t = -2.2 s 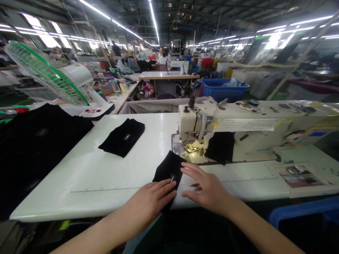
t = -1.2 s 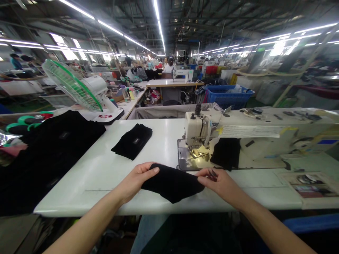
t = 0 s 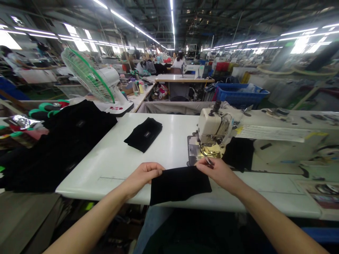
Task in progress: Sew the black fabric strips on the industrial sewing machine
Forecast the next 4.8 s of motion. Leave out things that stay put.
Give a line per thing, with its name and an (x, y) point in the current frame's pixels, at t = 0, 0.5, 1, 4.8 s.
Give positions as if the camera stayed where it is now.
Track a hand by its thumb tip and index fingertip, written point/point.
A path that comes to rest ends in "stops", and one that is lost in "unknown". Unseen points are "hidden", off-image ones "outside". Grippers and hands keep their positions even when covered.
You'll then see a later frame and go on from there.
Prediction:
black fabric strip with label: (180, 184) (195, 189) (175, 168) (136, 133)
small metal thread snips: (209, 162) (216, 166) (228, 172) hidden
left hand: (165, 172)/(165, 175) (177, 171)/(189, 177) (171, 158)/(173, 153) unknown
right hand: (197, 164)/(196, 168) (197, 183)/(185, 186) (209, 166)/(202, 157) unknown

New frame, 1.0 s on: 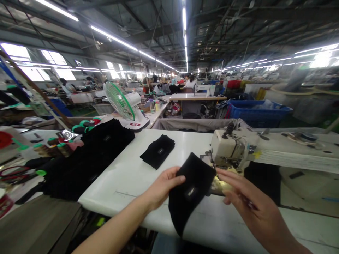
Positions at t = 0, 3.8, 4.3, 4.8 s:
black fabric strip with label: (189, 190) (151, 148) stops
small metal thread snips: (249, 204) hidden hidden outside

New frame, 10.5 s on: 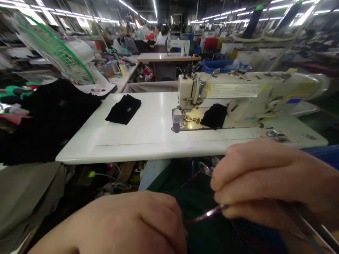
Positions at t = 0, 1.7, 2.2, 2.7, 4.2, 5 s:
black fabric strip with label: (215, 116) (215, 116) (215, 116) (215, 116) (221, 101) (178, 132)
small metal thread snips: (314, 227) hidden (220, 172) (217, 165) hidden (203, 140)

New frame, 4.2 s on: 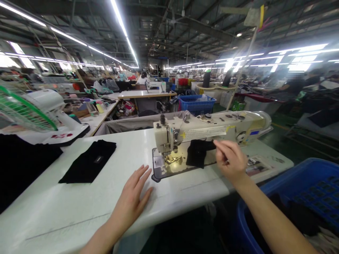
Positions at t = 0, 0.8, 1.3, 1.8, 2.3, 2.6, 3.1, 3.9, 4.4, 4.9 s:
black fabric strip with label: (200, 150) (159, 195) (159, 195) (161, 191) (162, 187) (162, 186) (162, 185) (162, 183) (162, 182) (160, 179)
small metal thread snips: hidden (191, 194) (187, 202) (187, 208) (186, 214) (185, 213) (184, 212) (182, 212) (184, 215) (184, 216)
left hand: (151, 188)/(152, 170) (154, 167)/(153, 164) (158, 161)/(155, 165) (159, 161)/(162, 160) (163, 172)/(168, 167) (164, 170)/(169, 165) (164, 170)/(168, 164) (163, 169)/(168, 164) (163, 180)/(169, 175) (164, 210)/(174, 200)
right hand: (218, 150)/(212, 143) (177, 202)/(183, 205) (173, 207)/(181, 216) (175, 212)/(182, 218) (179, 203)/(174, 201) (177, 202)/(174, 201) (177, 201)/(174, 200) (176, 200)/(173, 199) (178, 202)/(174, 201) (177, 204)/(173, 203)

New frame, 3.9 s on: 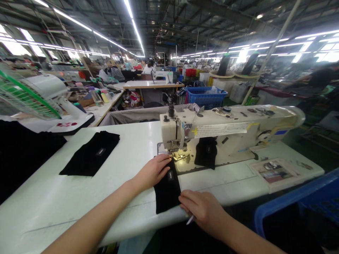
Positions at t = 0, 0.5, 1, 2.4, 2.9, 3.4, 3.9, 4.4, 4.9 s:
black fabric strip with label: (167, 185) (168, 185) (165, 181) (163, 158) (161, 152) (159, 146) (158, 142) stops
small metal thread snips: (190, 219) (193, 225) (192, 224) (182, 185) (181, 183) (181, 181) stops
left hand: (169, 167)/(174, 161) (169, 180)/(175, 175) (169, 215)/(180, 204) (168, 183)/(174, 177) (168, 174)/(173, 169) (166, 166)/(171, 162) (167, 162)/(171, 158) stops
right hand: (183, 205)/(179, 203) (186, 209)/(181, 206) (184, 210)/(180, 208) (178, 180)/(176, 178) (176, 172)/(175, 170) (176, 168)/(174, 165) (180, 174)/(178, 172) stops

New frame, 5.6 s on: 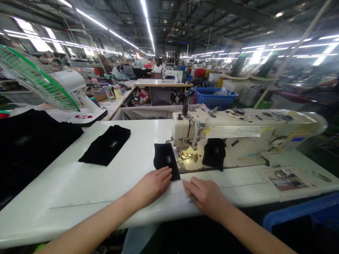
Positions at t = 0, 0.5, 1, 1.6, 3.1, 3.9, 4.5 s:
black fabric strip with label: (166, 160) (165, 168) (140, 158) (106, 145) stops
black fabric strip with label: (214, 153) (214, 153) (213, 152) (204, 165) (168, 203) (172, 196) (175, 183)
small metal thread snips: (191, 198) (191, 196) (202, 197) (221, 199) (196, 219) (196, 238) (197, 218)
left hand: (170, 181)/(173, 176) (160, 160)/(157, 158) unknown
right hand: (189, 189)/(183, 184) (188, 187)/(184, 185) (216, 168)/(213, 164) (217, 186)/(211, 176) (184, 227)/(188, 237) (193, 217)/(183, 211) (194, 202)/(185, 197)

